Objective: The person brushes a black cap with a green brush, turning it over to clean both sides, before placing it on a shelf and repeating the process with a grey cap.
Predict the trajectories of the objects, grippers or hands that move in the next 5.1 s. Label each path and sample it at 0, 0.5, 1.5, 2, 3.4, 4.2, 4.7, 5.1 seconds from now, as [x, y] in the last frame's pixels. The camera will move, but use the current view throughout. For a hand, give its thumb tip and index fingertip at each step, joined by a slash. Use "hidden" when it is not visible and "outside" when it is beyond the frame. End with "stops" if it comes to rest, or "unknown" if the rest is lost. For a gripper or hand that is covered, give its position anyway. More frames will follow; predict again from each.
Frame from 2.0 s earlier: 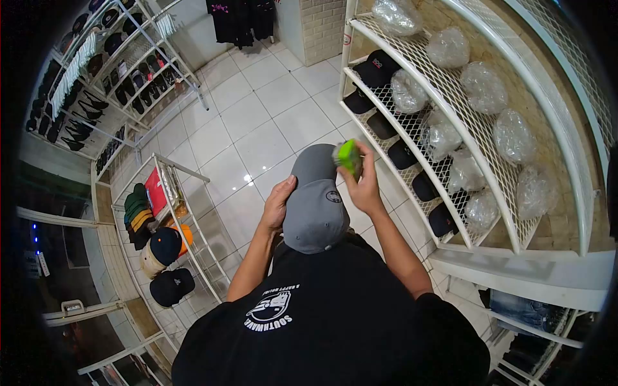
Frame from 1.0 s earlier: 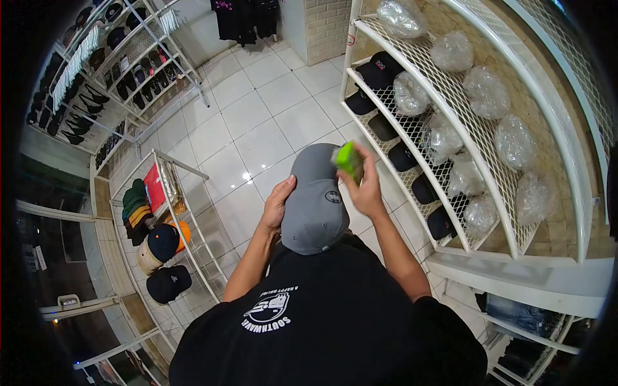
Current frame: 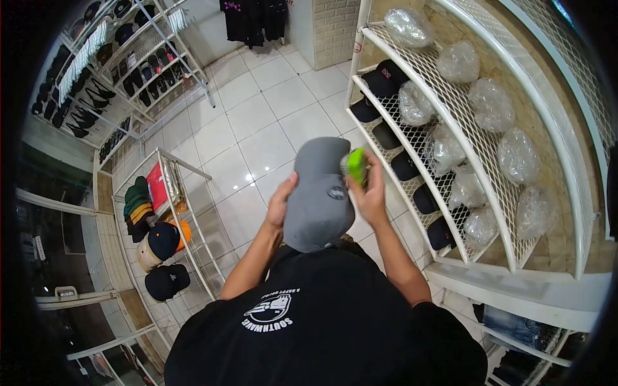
grey cap: [319, 197] [343, 195] [350, 214] [344, 209] [337, 214] [297, 210] [243, 223] [221, 236]
green brush: [354, 166] [369, 159] [347, 164] [345, 171] [329, 188] [306, 170] [236, 194] [198, 216]
left hand: [290, 171]/[309, 169] [316, 184]/[319, 172] [334, 210]/[334, 199] [327, 207]/[329, 198] [322, 208]/[322, 204] [281, 215]/[282, 211] [229, 225]/[233, 221] [209, 236]/[212, 233]
right hand: [345, 175]/[361, 149] [367, 161]/[361, 136] [343, 177]/[334, 144] [347, 187]/[331, 156] [341, 197]/[324, 168] [310, 186]/[294, 157] [246, 204]/[227, 175] [210, 224]/[186, 202]

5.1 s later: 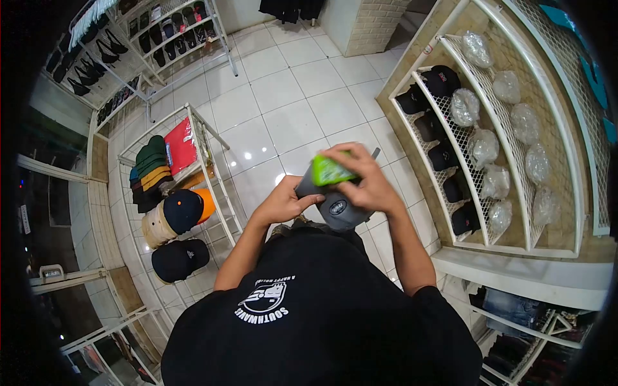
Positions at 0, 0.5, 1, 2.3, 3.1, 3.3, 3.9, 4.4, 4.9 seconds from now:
grey cap: [337, 198] [315, 195] [307, 164] [292, 127] [294, 150] [289, 151] [297, 157] [300, 155] [293, 182]
green brush: [332, 170] [328, 160] [325, 167] [321, 169] [322, 141] [299, 152] [363, 131] [354, 143] [330, 145]
left hand: [321, 197]/[321, 195] [298, 198]/[298, 194] [286, 167]/[297, 161] [253, 143]/[280, 131] [268, 154]/[291, 149] [266, 158]/[288, 153] [259, 169]/[267, 157] [266, 168]/[270, 164] [272, 167]/[265, 131]
right hand: [340, 181]/[323, 152] [331, 175]/[317, 142] [316, 175]/[329, 141] [314, 183]/[315, 152] [308, 152]/[321, 121] [291, 162]/[294, 130] [370, 124]/[355, 110] [357, 143]/[341, 120] [331, 159]/[318, 120]

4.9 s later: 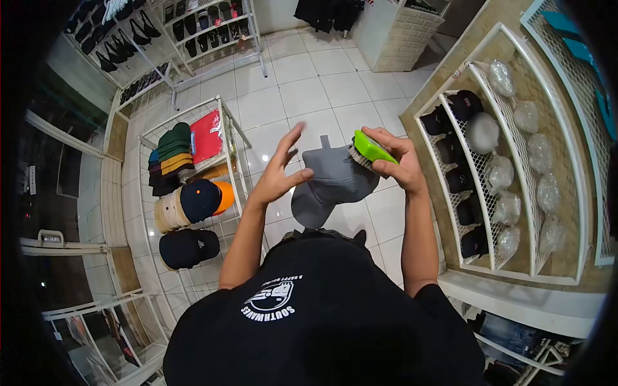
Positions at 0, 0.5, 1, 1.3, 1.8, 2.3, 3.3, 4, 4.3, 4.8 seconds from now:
grey cap: [333, 181] [332, 182] [324, 192] [323, 191] [312, 180] [313, 179] [311, 188] [301, 147] [316, 159] [321, 175]
green brush: [372, 152] [370, 143] [372, 150] [368, 151] [325, 194] [320, 190] [345, 156] [337, 184] [362, 170] [341, 152]
left hand: [312, 165]/[306, 131] [330, 171]/[334, 158] [311, 164]/[325, 164] [311, 157]/[326, 163] [305, 147]/[320, 156] [302, 141]/[319, 151] [295, 151]/[312, 155] [268, 134]/[287, 127] [296, 156]/[299, 151] [317, 166]/[323, 160]
right hand: [372, 164]/[363, 127] [364, 152]/[364, 122] [364, 157]/[376, 125] [358, 161]/[372, 126] [336, 205]/[315, 180] [334, 195]/[312, 177] [337, 161]/[348, 136] [346, 170]/[329, 170] [360, 162]/[355, 157] [332, 162]/[344, 133]

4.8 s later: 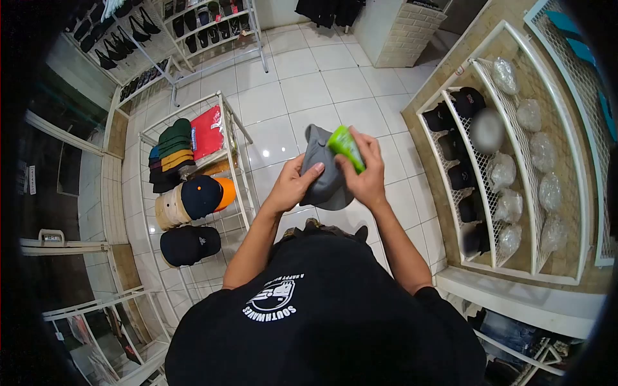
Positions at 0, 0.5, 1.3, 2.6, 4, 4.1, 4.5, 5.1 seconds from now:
grey cap: [325, 172] [328, 192] [324, 190] [327, 169] [326, 190] [333, 187] [331, 171] [334, 177]
green brush: [346, 149] [346, 143] [341, 146] [369, 158] [338, 149] [349, 144] [372, 144] [338, 167]
left hand: [321, 163]/[327, 156] [329, 187]/[337, 175] [323, 183]/[331, 164] [323, 174]/[320, 158] [329, 195]/[332, 182] [328, 193]/[332, 180] [321, 184]/[324, 169] [331, 183]/[331, 173]
right hand: [336, 159]/[349, 129] [342, 150]/[347, 122] [337, 151]/[342, 126] [358, 164]/[368, 140] [333, 157]/[337, 131] [344, 149]/[349, 126] [366, 146]/[374, 125] [330, 180]/[337, 149]

